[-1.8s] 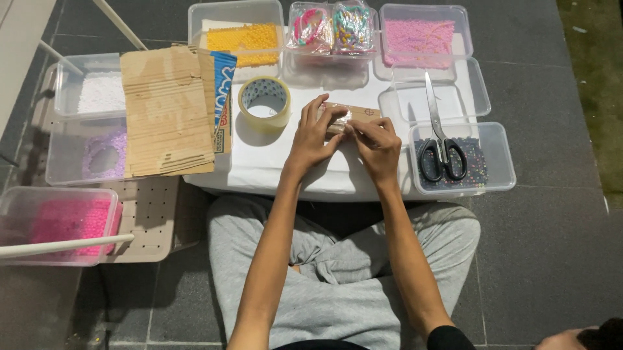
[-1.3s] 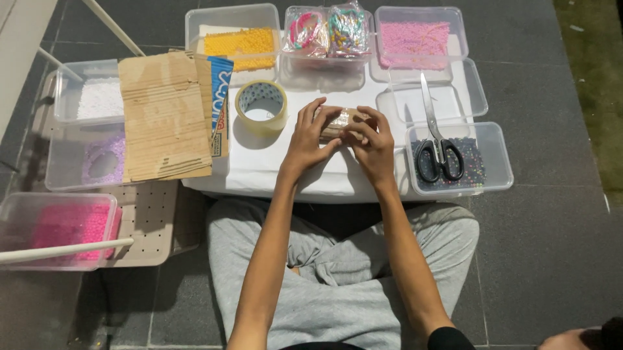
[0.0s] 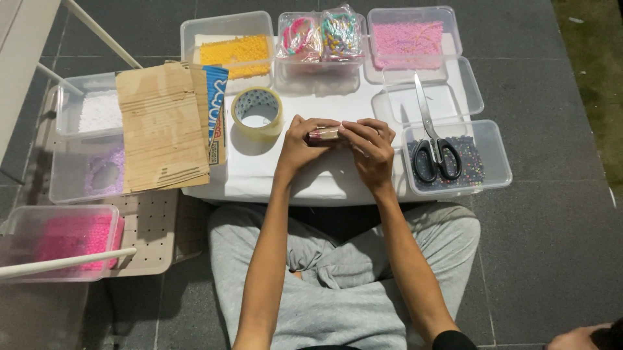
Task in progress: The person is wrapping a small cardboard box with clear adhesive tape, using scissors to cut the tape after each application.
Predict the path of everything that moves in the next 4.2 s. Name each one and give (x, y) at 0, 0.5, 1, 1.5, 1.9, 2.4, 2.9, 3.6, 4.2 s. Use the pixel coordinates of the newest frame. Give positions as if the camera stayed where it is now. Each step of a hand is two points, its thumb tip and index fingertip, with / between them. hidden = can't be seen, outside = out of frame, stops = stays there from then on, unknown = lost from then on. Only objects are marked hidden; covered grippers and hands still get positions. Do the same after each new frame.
small brown cardboard box: (336, 134) (335, 129) (336, 121) (337, 117) stops
roll of clear adhesive tape: (257, 113) (257, 113) (257, 113) (257, 113) (257, 113) (257, 113) (255, 110) (292, 117) (288, 118)
left hand: (338, 147)/(334, 132) (334, 140)/(331, 122) (332, 140)/(333, 120) (331, 129)/(335, 114) (330, 131)/(335, 119) (289, 121)/(286, 101) (278, 113)/(282, 106) (290, 118)/(283, 118) (289, 116)/(288, 113)
right hand: (341, 136)/(336, 128) (339, 133)/(330, 123) (337, 142)/(327, 133) (340, 133)/(334, 116) (339, 138)/(331, 120) (361, 132)/(345, 128) (359, 138)/(344, 142) (292, 145)/(291, 137) (290, 144)/(294, 140)

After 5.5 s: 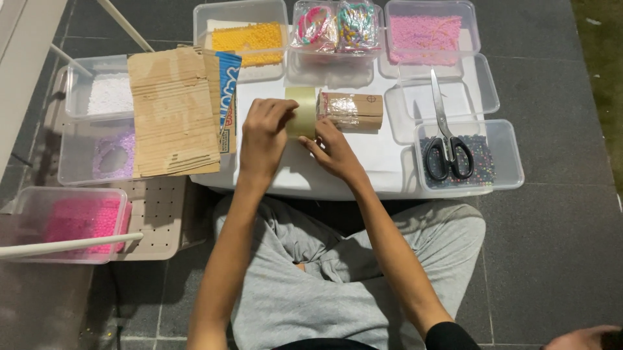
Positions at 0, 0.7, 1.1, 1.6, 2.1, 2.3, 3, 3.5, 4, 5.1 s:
roll of clear adhesive tape: (301, 112) (303, 108) (302, 110) (303, 113) (304, 111) (304, 111) (303, 113) (304, 118) (307, 116) (309, 124)
black-handled scissors: (445, 131) (445, 131) (445, 131) (445, 131) (445, 131) (445, 131) (445, 131) (445, 131) (449, 136) (409, 138)
left hand: (291, 115)/(297, 106) (312, 122)/(317, 130) (306, 121)/(298, 108) (316, 122)/(299, 109) (308, 114)/(306, 125) (307, 118)/(308, 127) (311, 117)/(309, 113) (306, 114)/(306, 109) (311, 119)/(311, 116) (322, 114)/(315, 108)
right hand: (298, 141)/(307, 141) (310, 131)/(306, 118) (306, 131)/(304, 121) (309, 135)/(304, 126) (307, 131)/(303, 125) (309, 129)/(306, 127) (306, 131)/(310, 131) (329, 166)/(328, 150) (442, 167)/(457, 152) (405, 155)/(413, 137)

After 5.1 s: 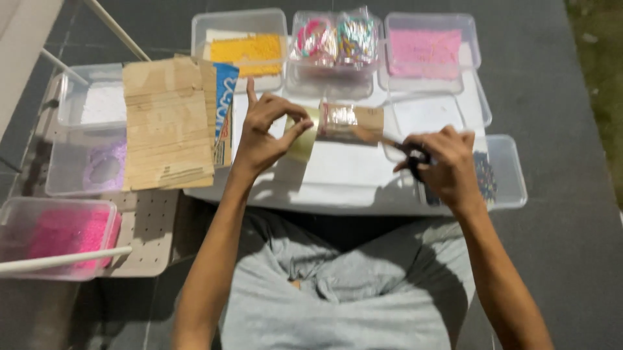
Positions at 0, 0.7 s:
roll of clear adhesive tape: (301, 133) (292, 160)
black-handled scissors: (401, 148) (364, 149)
left hand: (314, 124)/(308, 118) (305, 138)/(299, 130)
right hand: (397, 164)/(405, 147) (369, 184)/(374, 145)

